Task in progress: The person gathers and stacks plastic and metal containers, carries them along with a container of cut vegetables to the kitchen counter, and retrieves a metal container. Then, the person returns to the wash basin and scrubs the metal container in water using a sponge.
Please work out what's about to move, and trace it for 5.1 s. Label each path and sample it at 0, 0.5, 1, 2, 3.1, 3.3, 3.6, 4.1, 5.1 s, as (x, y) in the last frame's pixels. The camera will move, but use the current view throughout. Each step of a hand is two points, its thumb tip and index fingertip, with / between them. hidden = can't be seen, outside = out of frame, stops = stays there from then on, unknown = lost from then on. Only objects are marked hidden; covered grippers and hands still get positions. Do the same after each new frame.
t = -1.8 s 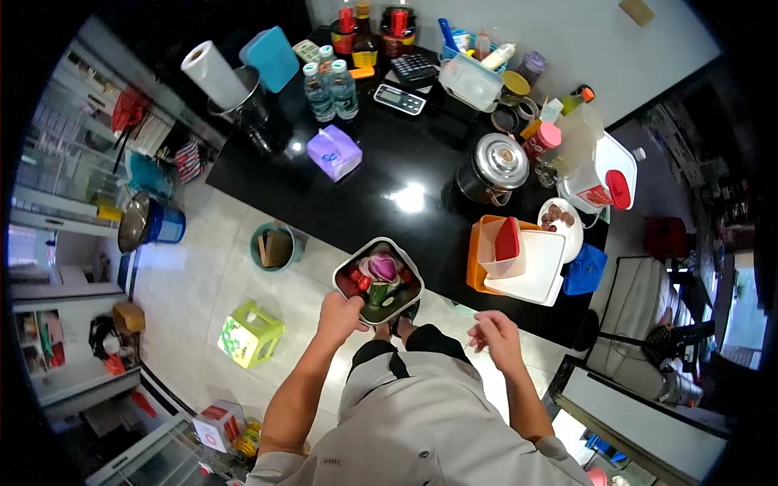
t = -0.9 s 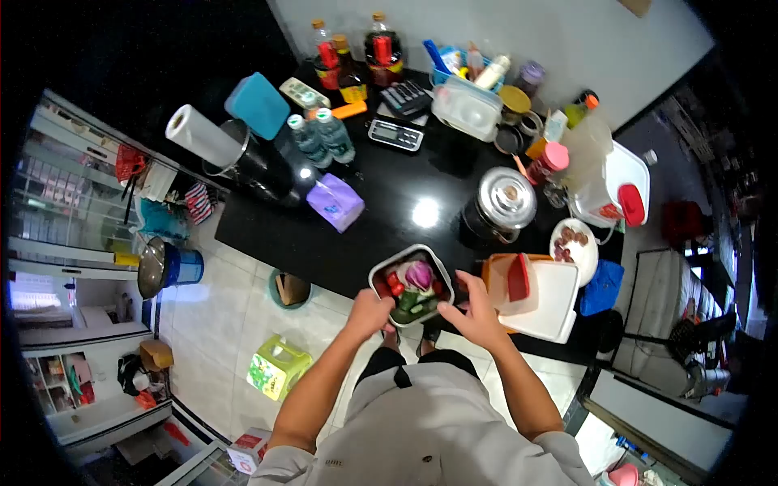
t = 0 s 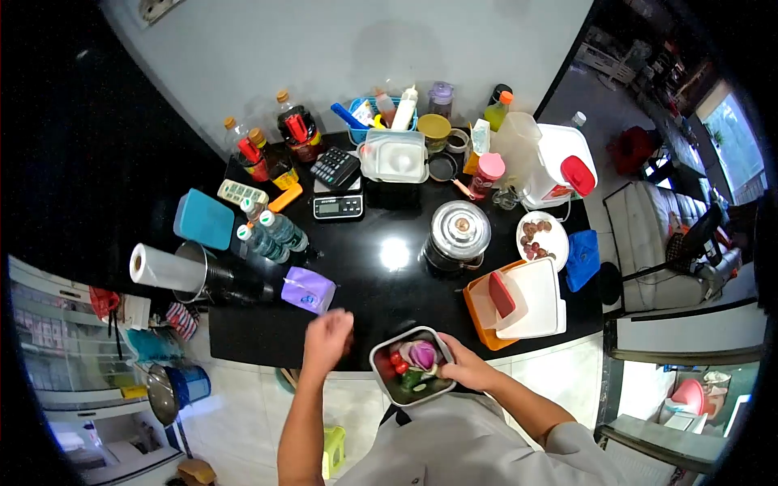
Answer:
square stainless steel container: (413, 366) (486, 340) (490, 324) (391, 297) (362, 288) (366, 284) (371, 278) (380, 280) (433, 324)
clear plastic tray: (394, 156) (395, 157) (392, 142) (365, 307) (383, 312) stops
cut vegetables: (415, 364) (461, 354) (465, 343) (410, 292) (391, 323) (390, 319) (392, 313) stops
small cucumber slice: hidden (465, 377) (470, 364) (411, 315) hidden hidden hidden hidden (434, 339)
left hand: (351, 319)/(352, 324) (379, 180)/(377, 167) (382, 173)/(376, 169) (362, 341)/(357, 336) (365, 335)/(349, 315) (366, 335)/(352, 316) (365, 337)/(352, 316) (366, 341)/(357, 320) (376, 332)/(374, 318)
right hand: (440, 372)/(436, 337) (513, 352)/(507, 317) (517, 335)/(512, 302) (418, 297)/(417, 268) (390, 298)/(379, 269) (392, 294)/(380, 264) (396, 293)/(388, 261) (411, 300)/(404, 267) (453, 347)/(470, 311)

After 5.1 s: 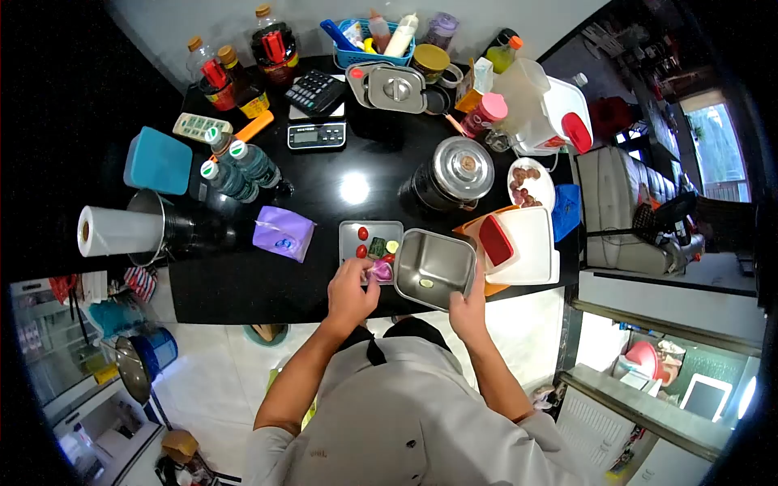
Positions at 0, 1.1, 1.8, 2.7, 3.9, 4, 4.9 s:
square stainless steel container: (434, 269) (428, 284) (420, 294) (419, 294) (456, 325) (457, 324) (469, 342)
clear plastic tray: (371, 250) (371, 250) (371, 250) (371, 250) (371, 250) (371, 250) (387, 194)
cut vegetables: (377, 254) (377, 254) (377, 254) (377, 254) (377, 254) (377, 254) (389, 197)
small cucumber slice: (427, 283) hidden hidden hidden (354, 254) (354, 254) (374, 204)
left hand: (372, 279)/(370, 263) (435, 313)/(425, 305) (433, 321)/(410, 320) (428, 318)/(423, 310) (350, 277)/(345, 274) (349, 271)/(346, 269) (397, 226)/(395, 223)
right hand: (457, 294)/(475, 256) (458, 314)/(476, 269) (452, 315)/(467, 273) (454, 317)/(467, 275) (479, 348)/(482, 316) (478, 349)/(482, 318) (482, 369)/(483, 342)

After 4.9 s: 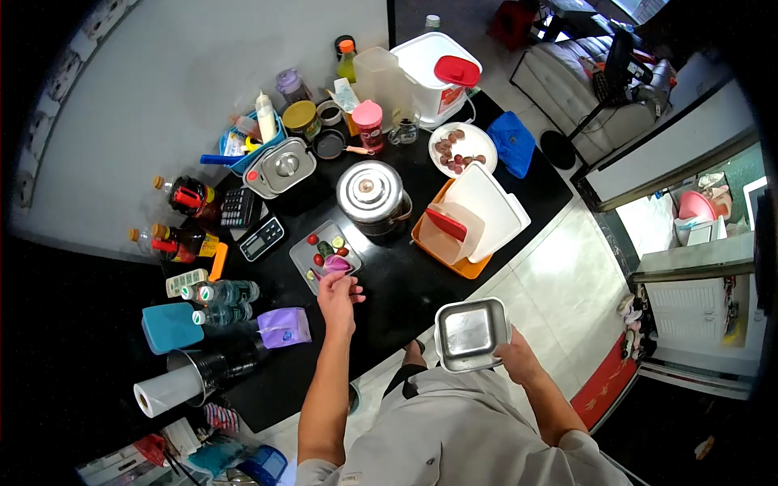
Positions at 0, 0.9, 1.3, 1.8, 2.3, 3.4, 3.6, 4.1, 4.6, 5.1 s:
square stainless steel container: (472, 334) (560, 331) (571, 324) (570, 323) (572, 322) (561, 324) (557, 327) (556, 334) (558, 334) (590, 326)
lidded steel pot with handle: (373, 198) (373, 198) (373, 198) (373, 198) (361, 204) (365, 207) (362, 207) (365, 209) (362, 194) (495, 125)
left hand: (346, 277)/(344, 274) (417, 218)/(413, 214) (404, 231)/(397, 226) (407, 244)/(405, 228) (412, 233)/(410, 214) (343, 188)/(346, 186) (342, 184)/(345, 187) (350, 177)/(349, 186) (353, 163)/(352, 171) (560, 68)/(550, 89)
right hand: (497, 352)/(488, 325) (575, 349)/(571, 329) (586, 343)/(581, 321) (584, 342)/(580, 321) (586, 344)/(580, 326) (573, 347)/(567, 332) (569, 350)/(565, 334) (567, 358)/(562, 344) (570, 356)/(567, 338) (595, 348)/(593, 333)

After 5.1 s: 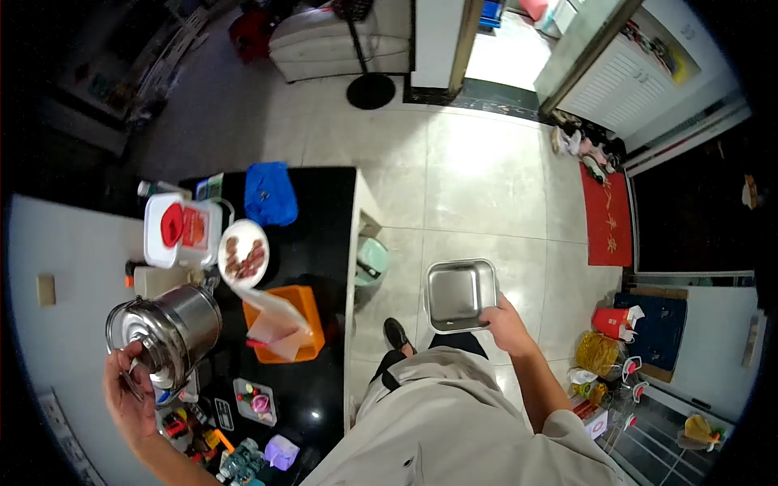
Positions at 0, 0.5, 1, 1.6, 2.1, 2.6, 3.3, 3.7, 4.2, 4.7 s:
square stainless steel container: (462, 294) (553, 228) (581, 178) (597, 99) (581, 44) (568, 5) outside outside outside outside
lidded steel pot with handle: (167, 333) (376, 139) (509, 68) (544, 16) outside outside outside outside outside outside
left hand: (108, 354)/(122, 367) (330, 80)/(333, 106) (494, 49)/(495, 59) (537, 12)/(535, 15) outside outside outside outside outside outside
right hand: (483, 315)/(478, 291) (571, 247)/(566, 230) (591, 194)/(588, 189) (602, 106)/(598, 106) (590, 51)/(584, 50) (575, 7)/(570, 9) outside outside outside outside

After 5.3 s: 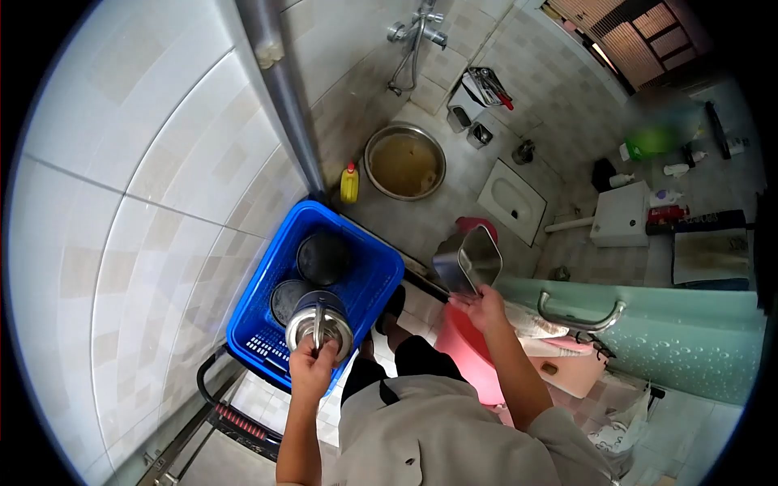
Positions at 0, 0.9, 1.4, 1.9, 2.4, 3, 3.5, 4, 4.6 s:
square stainless steel container: (468, 261) (532, 233) (541, 211) (557, 206) (555, 192) (520, 124) (466, 118) (447, 115) (450, 115)
lidded steel pot with handle: (319, 326) (430, 200) (473, 129) (467, 97) (473, 72) (472, 84) (442, 114) (430, 130) (434, 143)
left hand: (333, 343)/(335, 346) (438, 205)/(437, 213) (488, 125)/(483, 132) (471, 101)/(465, 106) (476, 76)/(470, 79) (475, 85)/(472, 90) (447, 118)/(445, 120) (433, 133)/(431, 137) (430, 144)/(430, 149)
right hand: (477, 286)/(466, 283) (537, 261)/(524, 251) (545, 237)/(533, 224) (555, 206)/(547, 202) (556, 191)/(548, 187) (525, 127)/(522, 128) (476, 118)/(475, 121) (456, 120)/(454, 123) (461, 121)/(457, 123)

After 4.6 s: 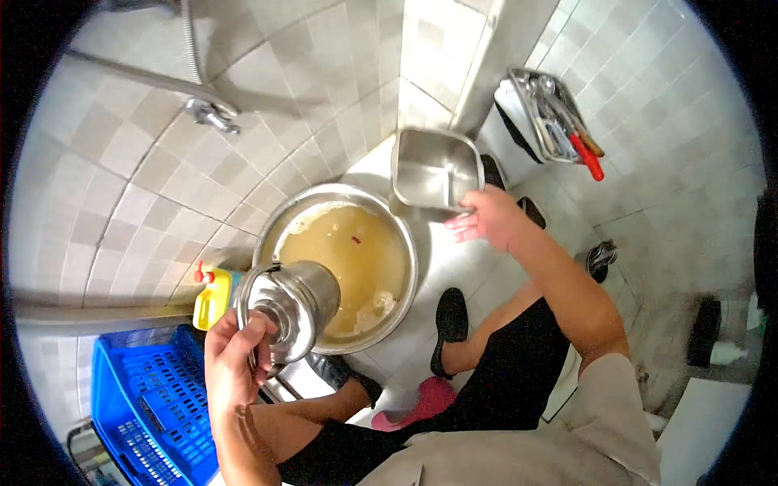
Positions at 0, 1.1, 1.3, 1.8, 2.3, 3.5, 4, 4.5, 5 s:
square stainless steel container: (435, 174) (430, 207) (408, 219) (345, 253) (354, 247) (317, 291) stops
lidded steel pot with handle: (289, 307) (262, 311) (255, 303) (234, 301) (238, 306) (456, 237) (459, 247) (476, 264) (477, 268)
left hand: (257, 321)/(267, 329) (230, 309)/(241, 321) (224, 302)/(234, 313) (213, 295)/(222, 305) (213, 298)/(233, 313) (264, 297)/(258, 277) (257, 290)/(251, 275) (251, 289)/(245, 276) (220, 304)/(213, 291)
right hand: (461, 200)/(451, 202) (454, 203)/(457, 201) (425, 228)/(430, 218) (362, 260)/(344, 237) (366, 260)/(376, 250) (465, 227)/(469, 232) (480, 241)/(486, 251) (483, 294)/(487, 291) (492, 325)/(496, 324)

